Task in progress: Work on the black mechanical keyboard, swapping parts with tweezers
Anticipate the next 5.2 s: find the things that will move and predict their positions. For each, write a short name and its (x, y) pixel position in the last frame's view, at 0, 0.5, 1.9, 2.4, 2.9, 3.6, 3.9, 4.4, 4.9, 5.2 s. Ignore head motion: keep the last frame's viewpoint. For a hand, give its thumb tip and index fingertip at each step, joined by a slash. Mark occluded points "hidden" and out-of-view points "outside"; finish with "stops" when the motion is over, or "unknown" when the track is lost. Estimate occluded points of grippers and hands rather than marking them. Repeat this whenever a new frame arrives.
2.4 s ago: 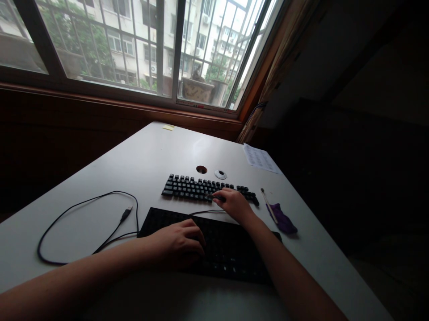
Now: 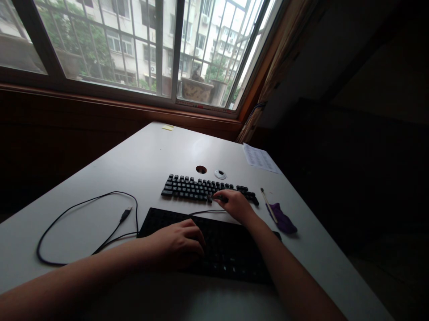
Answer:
black-handled wire keycap puller: (223, 199) (222, 201) (227, 196) (258, 202) (269, 207) (251, 228) (233, 237) (227, 240) (238, 234) (232, 225)
black keycap: hidden hidden hidden hidden hidden hidden hidden hidden (221, 253) (207, 237)
left hand: (197, 260)/(205, 259) (197, 260)/(205, 259) (197, 260)/(205, 259) (197, 274)/(205, 261) (194, 272)/(205, 262) (193, 269)/(198, 261) (193, 268)/(198, 261) (193, 269)/(199, 262) (197, 266)/(199, 256) (200, 248)/(206, 234)
right hand: (217, 200)/(213, 197) (215, 200)/(210, 198) (216, 196)/(216, 194) (254, 202)/(247, 204) (265, 212)/(257, 210) (242, 230)/(242, 233) (223, 243)/(222, 247) (215, 248)/(217, 252) (224, 239)/(226, 244) (216, 232)/(217, 235)

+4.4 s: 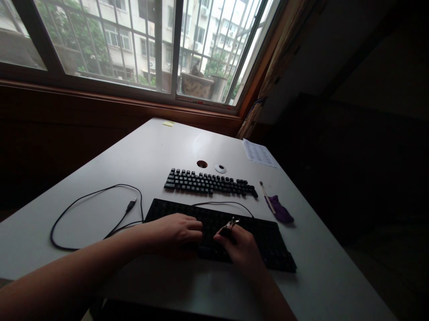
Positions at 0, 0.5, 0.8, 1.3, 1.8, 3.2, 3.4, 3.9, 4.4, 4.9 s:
black-handled wire keycap puller: (227, 228) (238, 222) (232, 213) (222, 206) (222, 208) (225, 217) (223, 222) (221, 223) (229, 212) (227, 195)
black keycap: hidden (222, 239) (209, 225) (202, 216) (202, 223) (205, 214) (202, 216) (202, 216) (212, 206) (217, 197)
left hand: (196, 254)/(201, 247) (199, 251)/(201, 242) (203, 235)/(208, 222) (199, 224)/(202, 216) (198, 229)/(203, 221) (199, 220)/(202, 213) (199, 218)/(203, 212) (198, 216)/(202, 206) (200, 214)/(204, 208) (200, 220)/(205, 219)
right hand: (216, 235)/(218, 239) (225, 227)/(226, 232) (217, 220)/(218, 223) (209, 212)/(210, 215) (209, 217)/(209, 217) (213, 214)/(210, 209) (208, 220)/(204, 211) (206, 221)/(203, 214) (216, 210)/(214, 204) (219, 198)/(217, 194)

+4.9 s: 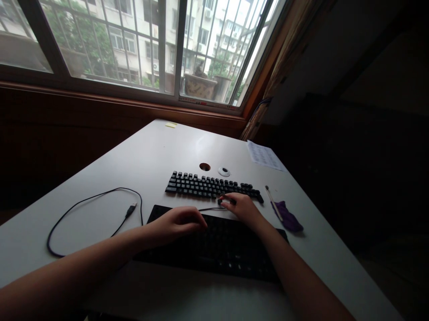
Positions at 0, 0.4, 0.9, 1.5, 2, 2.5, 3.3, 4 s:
black-handled wire keycap puller: (231, 201) (234, 201) (230, 204) (226, 203) (250, 191) (248, 207) (242, 241) (257, 239)
left hand: (203, 228)/(207, 227) (203, 230)/(207, 229) (203, 232)/(207, 231) (204, 234)/(208, 234) (203, 236)/(208, 236) (201, 254)/(212, 252) (191, 272)/(215, 244) (198, 268)/(216, 242)
right hand: (223, 203)/(220, 199) (224, 203)/(222, 195) (225, 204)/(220, 199) (224, 201)/(219, 197) (241, 188)/(234, 186) unknown

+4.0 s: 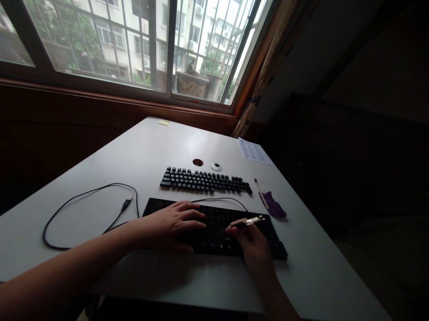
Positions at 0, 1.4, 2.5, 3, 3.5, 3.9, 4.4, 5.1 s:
black-handled wire keycap puller: (245, 223) (229, 217) (214, 240) (216, 244) (227, 224) (227, 196) stops
black keycap: (227, 234) (203, 223) (198, 231) (197, 233) (207, 216) (219, 192) stops
left hand: (192, 252)/(209, 228) (196, 238)/(205, 220) (196, 237)/(206, 209) (193, 241)/(206, 208) (197, 231)/(207, 212) (195, 228)/(201, 227) (195, 231)/(201, 232) (195, 232)/(201, 232)
right hand: (232, 227)/(232, 226) (220, 218)/(219, 219) (202, 236)/(196, 228) (199, 238)/(194, 230) (213, 220)/(209, 212) (221, 193)/(220, 190) stops

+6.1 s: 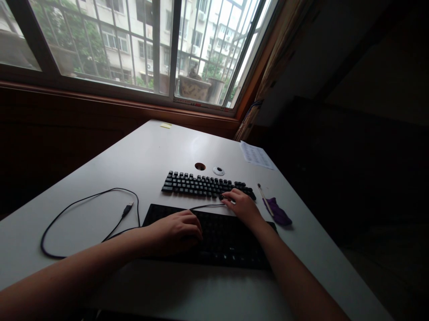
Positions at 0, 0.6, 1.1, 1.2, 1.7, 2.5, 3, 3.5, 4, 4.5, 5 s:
black-handled wire keycap puller: (231, 202) (229, 200) (230, 202) (231, 202) (230, 201) (261, 233) (256, 245) (252, 246) (249, 245) (249, 247) (261, 246)
left hand: (197, 244)/(204, 243) (197, 244)/(203, 243) (197, 244)/(203, 243) (197, 244)/(204, 243) (197, 244)/(204, 243) (195, 260)/(208, 253) stops
right hand: (224, 200)/(222, 197) (222, 198)/(220, 196) (225, 200)/(221, 197) (225, 201)/(220, 197) (224, 199)/(220, 196) (255, 231)/(251, 229) (263, 238)/(265, 238) (256, 236)/(258, 240) (247, 231)/(250, 236) (251, 237)/(253, 240) (254, 254)/(252, 245)

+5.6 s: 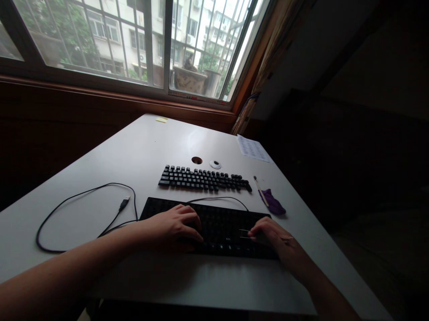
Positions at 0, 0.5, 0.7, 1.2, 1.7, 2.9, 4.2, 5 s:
black-handled wire keycap puller: (262, 236) (263, 239) (259, 240) (249, 237) (240, 235) (239, 232) (247, 230) (214, 235)
black keycap: hidden hidden hidden hidden hidden hidden (223, 231) (201, 221)
right hand: (263, 225)/(253, 234) (257, 227)/(260, 236) (253, 227)/(258, 237) (243, 224)/(245, 233) (232, 220)/(238, 236) (229, 230)/(233, 237) (231, 222)/(242, 241) (205, 231)/(204, 217)

